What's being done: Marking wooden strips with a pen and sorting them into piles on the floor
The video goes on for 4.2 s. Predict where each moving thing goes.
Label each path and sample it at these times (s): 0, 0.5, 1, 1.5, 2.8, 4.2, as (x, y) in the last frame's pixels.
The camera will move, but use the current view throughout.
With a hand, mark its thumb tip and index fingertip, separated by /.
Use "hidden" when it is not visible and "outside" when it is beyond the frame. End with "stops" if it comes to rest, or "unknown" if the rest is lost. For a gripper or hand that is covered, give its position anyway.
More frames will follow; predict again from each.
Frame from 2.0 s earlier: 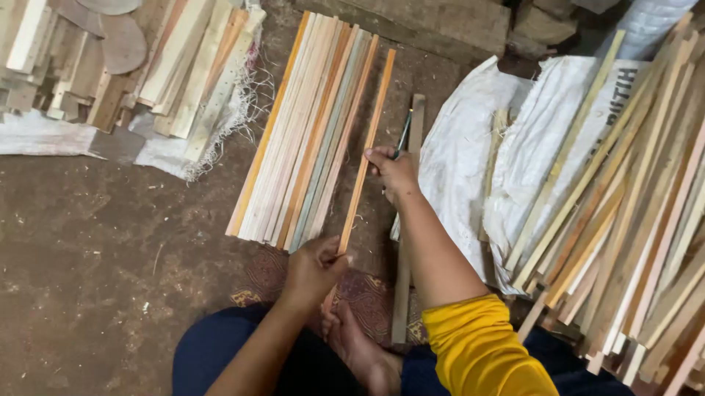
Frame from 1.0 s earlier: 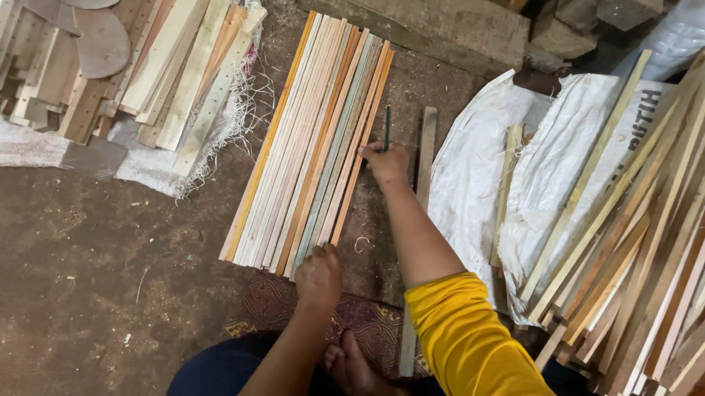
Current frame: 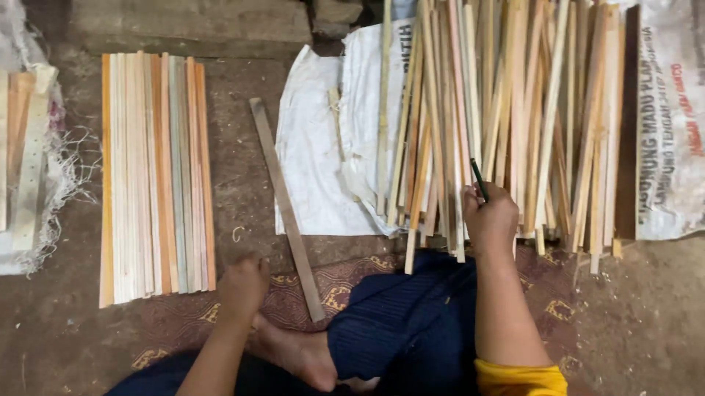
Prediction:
pink wooden strip: (456, 116) (452, 100) (297, 172) (289, 210) (287, 202) (282, 197)
flat brown wooden template slat: (286, 211) (286, 212) (254, 202) (274, 209) (280, 201) (277, 199)
dark green pen: (479, 183) (464, 190) (345, 246) (325, 261) (320, 260) (319, 261)
left hand: (267, 262)/(260, 270) (308, 257)/(293, 254) (276, 251)/(275, 250) (284, 250)/(289, 249) (293, 246)/(289, 250) (279, 217)/(277, 225)
right hand: (470, 191)/(477, 188) (463, 200)/(471, 201) (330, 267)/(330, 274) (320, 283)/(328, 281) (319, 276)/(320, 278) (318, 277)/(317, 284)

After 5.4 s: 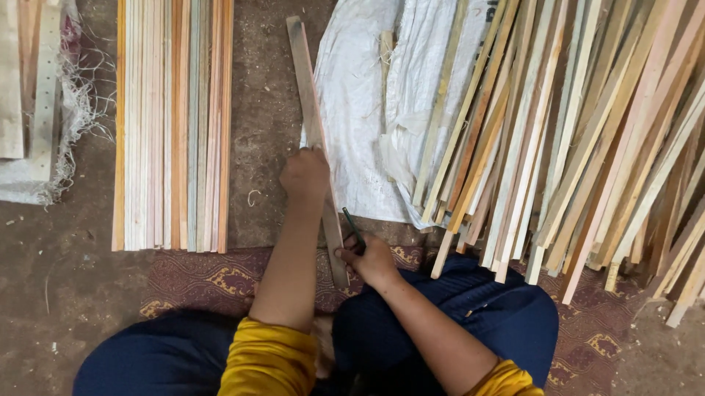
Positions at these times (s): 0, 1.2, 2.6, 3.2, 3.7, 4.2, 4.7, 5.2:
pink wooden strip: (325, 152) (329, 147) (324, 156) (325, 154) (326, 156) (323, 163) (323, 168) (318, 167)
flat brown wooden template slat: (317, 152) (323, 149) (321, 163) (321, 159) (320, 157) (317, 164) (317, 168) (312, 168)
dark green pen: (354, 230) (363, 234) (335, 37) (347, 120) (356, 191) (358, 252) (367, 316) (380, 266)
left hand: (316, 150)/(313, 166) (319, 123)/(309, 136) (318, 131)/(313, 110) (317, 125)/(315, 109) (321, 128)/(315, 110) (315, 129)/(308, 113) (313, 129)/(306, 113) (311, 135)/(303, 116)
right hand: (339, 255)/(346, 248) (342, 258)/(350, 254) (313, 36)/(311, 33) (325, 116)/(323, 115) (333, 182)/(328, 180) (336, 244)/(333, 237) (344, 309)/(340, 298) (365, 279)/(354, 280)

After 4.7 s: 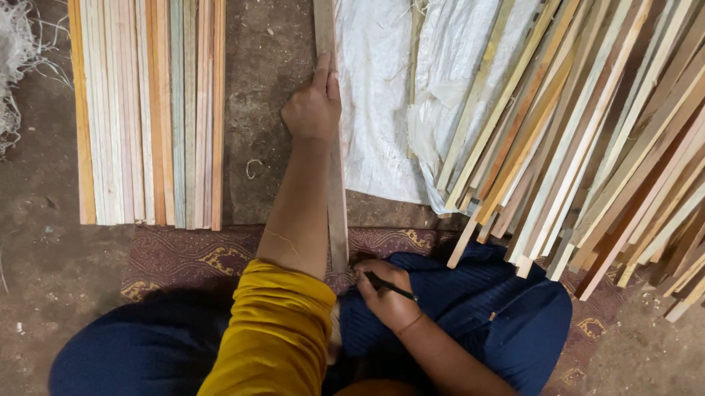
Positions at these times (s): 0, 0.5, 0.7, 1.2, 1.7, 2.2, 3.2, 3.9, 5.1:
pink wooden strip: (340, 123) (336, 122) (336, 121) (334, 106) (335, 109) (282, 57) (208, 21) (217, 28) (217, 28)
flat brown wooden template slat: (332, 123) (327, 122) (324, 119) (317, 105) (317, 105) (317, 105) (317, 105) (317, 105) (315, 96)
dark green pen: (386, 286) (396, 234) (372, 224) (375, 202) (366, 189) (324, 39) (246, 4) (459, 95) (598, 135)
left hand: (331, 76)/(324, 55) (329, 83)/(320, 59) (333, 95)/(317, 60) (355, 215)/(337, 214) (340, 219)/(333, 223) (291, 223)/(276, 215) (214, 168)/(211, 171) (258, 169)/(246, 176) (326, 182)/(307, 178)
right hand: (361, 278)/(357, 267) (379, 247)/(368, 248) (348, 237)/(349, 237) (358, 220)/(353, 228) (346, 204)/(355, 213) (286, 66)/(290, 70) (222, 33)/(235, 34) (438, 111)/(446, 105) (588, 146)/(609, 141)

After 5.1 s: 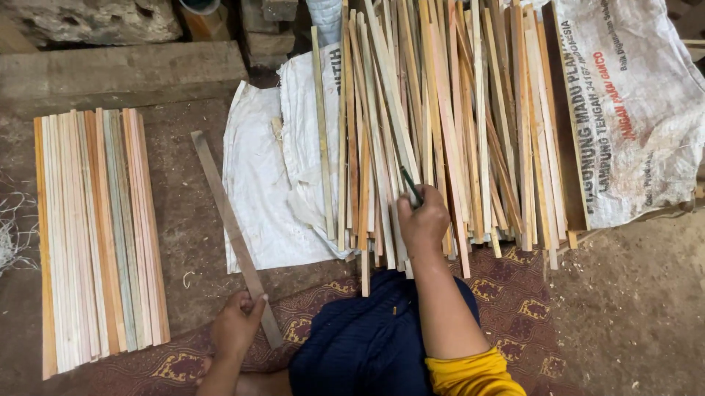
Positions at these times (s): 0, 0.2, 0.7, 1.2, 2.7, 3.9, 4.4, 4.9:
pale greenish wooden strip: (392, 105) (350, 113) (250, 194) (262, 247) (246, 244) stops
dark green pen: (411, 187) (379, 210) (291, 260) (286, 303) (295, 326) stops
left hand: (263, 299)/(250, 302) (263, 301)/(251, 304) (270, 294)/(257, 292) (251, 288)/(256, 294) (243, 255)/(238, 263) (246, 265)/(245, 270) (236, 236)/(228, 235) (234, 235)/(227, 230)
right hand: (410, 195)/(421, 187) (375, 209)/(378, 193) (295, 270)/(302, 258) (290, 316)/(301, 308) (285, 354)/(290, 367) (292, 358)/(296, 357) stops

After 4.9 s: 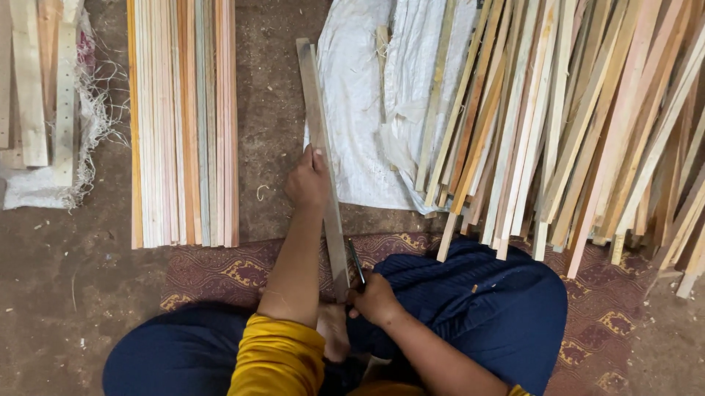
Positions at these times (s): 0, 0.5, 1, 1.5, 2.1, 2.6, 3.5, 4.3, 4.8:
dark green pen: (356, 264) (362, 262) (360, 263) (356, 221) (341, 143) (342, 142) (361, 57) (339, 56) (350, 110)
left hand: (316, 156)/(309, 147) (317, 153)/(310, 147) (318, 153)/(311, 147) (320, 155)/(312, 147) (321, 156)/(312, 145) (321, 156)/(313, 144) (319, 149)/(316, 133) stops
right hand: (353, 297)/(353, 292) (351, 294)/(354, 289) (352, 295)/(354, 289) (344, 225)/(349, 235) (335, 159)/(334, 153) (335, 158)/(333, 154) (337, 45)/(335, 47) (320, 56)/(319, 58) (330, 110)/(329, 109)

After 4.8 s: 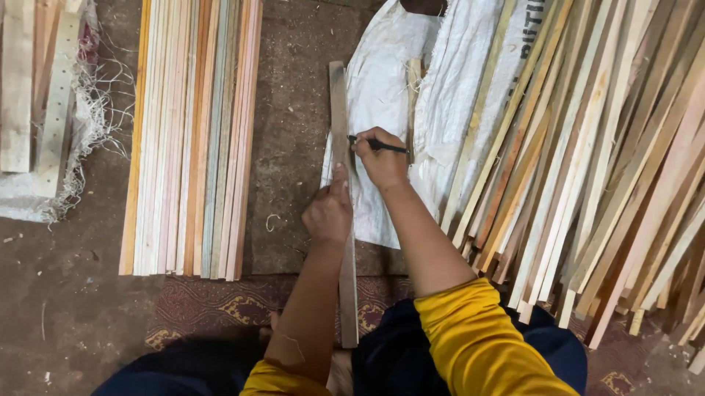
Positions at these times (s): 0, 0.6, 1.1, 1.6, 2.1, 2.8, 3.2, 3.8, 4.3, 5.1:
pale greenish wooden strip: (351, 206) (353, 208) (350, 206) (349, 210) (348, 208) (339, 199) (335, 217) (244, 109) (237, 106) (236, 136)
flat brown wooden template slat: (344, 206) (343, 205) (341, 201) (340, 205) (339, 203) (318, 200) stops
dark green pen: (379, 145) (386, 226) (388, 306) (386, 349) (387, 341) (406, 270) (373, 192) (284, 87) (275, 84) (435, 182)
left hand: (346, 186)/(342, 164) (346, 191)/(342, 172) (344, 187)/(339, 169) (343, 189)/(338, 183) (342, 186)/(337, 169) (355, 283)/(342, 278) (325, 334)/(312, 320) (239, 226)/(236, 226) (240, 223)/(230, 213) (296, 241)/(282, 236)
right hand: (358, 143)/(356, 141) (363, 222)/(363, 218) (362, 300)/(363, 294) (362, 347)/(361, 342) (367, 353)/(364, 353) (387, 278)/(377, 282) (342, 209)/(343, 205) (260, 109)/(267, 108) (255, 112)/(261, 110) (426, 196)/(443, 188)

